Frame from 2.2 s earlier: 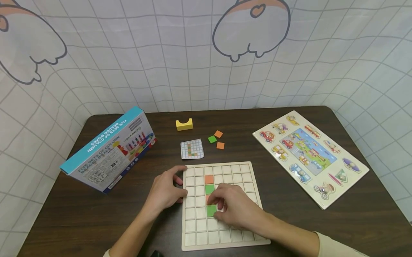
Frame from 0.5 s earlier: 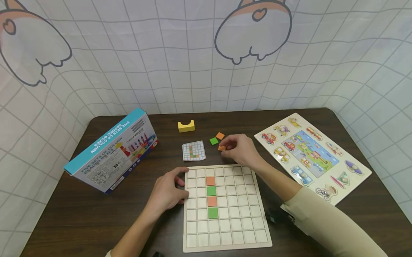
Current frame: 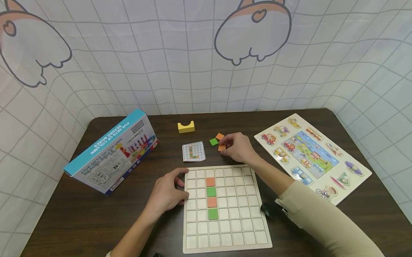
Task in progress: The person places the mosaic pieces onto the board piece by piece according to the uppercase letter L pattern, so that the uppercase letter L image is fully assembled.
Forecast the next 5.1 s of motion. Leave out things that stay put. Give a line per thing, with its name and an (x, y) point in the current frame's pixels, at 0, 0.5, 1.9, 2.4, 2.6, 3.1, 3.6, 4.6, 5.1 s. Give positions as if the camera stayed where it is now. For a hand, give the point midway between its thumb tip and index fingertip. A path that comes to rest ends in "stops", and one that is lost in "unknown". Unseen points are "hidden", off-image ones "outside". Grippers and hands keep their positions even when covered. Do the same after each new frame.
orange square mosaic tile: (222, 148) (222, 148) (223, 150) (224, 152) (224, 155) (223, 161) (222, 172) (217, 193) (215, 206)
right hand: (219, 148) (219, 149) (221, 149) (222, 152) (221, 154) (221, 161) (221, 171) (216, 192) (214, 205)

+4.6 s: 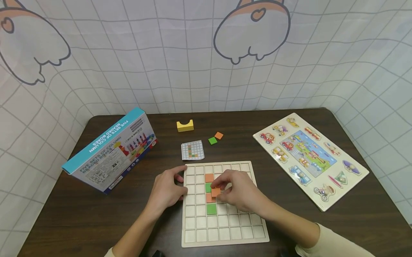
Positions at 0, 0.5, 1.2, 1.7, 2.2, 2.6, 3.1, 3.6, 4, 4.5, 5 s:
orange square mosaic tile: (216, 192) (214, 205) (213, 219) stops
right hand: (214, 191) (213, 203) (212, 216) (211, 218) (211, 218) (211, 219) (210, 219) (210, 217) (212, 201) (216, 176) (217, 152)

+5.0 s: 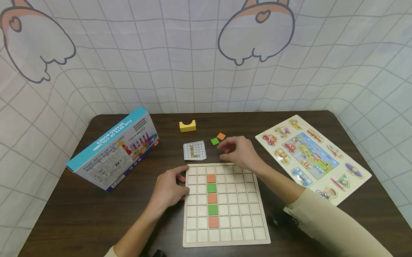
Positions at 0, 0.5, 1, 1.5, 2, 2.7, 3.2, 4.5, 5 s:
green square mosaic tile: (215, 141) (215, 141) (215, 142) (215, 142) (215, 141) (219, 142) (221, 147) (223, 168) (224, 182)
right hand: (219, 153) (216, 144) (213, 142) (212, 142) (212, 142) (216, 143) (218, 147) (221, 169) (221, 182)

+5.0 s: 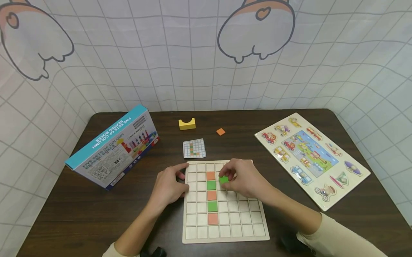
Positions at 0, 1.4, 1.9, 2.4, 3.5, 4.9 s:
green square mosaic tile: (223, 180) (224, 213) (224, 218) stops
right hand: (220, 180) (221, 211) (223, 215) (223, 215) (222, 206) (224, 148)

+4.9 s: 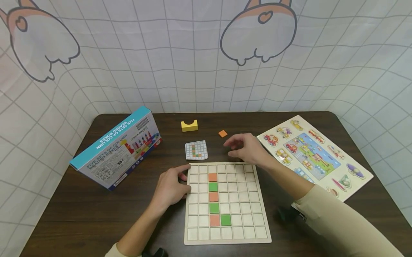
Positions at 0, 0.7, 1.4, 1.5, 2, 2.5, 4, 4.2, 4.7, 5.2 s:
orange square mosaic tile: (223, 133) (223, 134) (223, 134) (222, 134) (223, 134) (225, 134) (231, 154) (232, 159) (236, 170) (239, 183)
right hand: (226, 150) (222, 136) (220, 134) (220, 135) (220, 135) (222, 135) (227, 155) (229, 159) (232, 171) (235, 183)

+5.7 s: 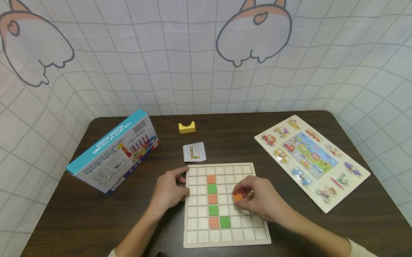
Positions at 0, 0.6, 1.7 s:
orange square mosaic tile: (238, 198) (238, 209) (237, 222)
right hand: (235, 197) (234, 208) (235, 218)

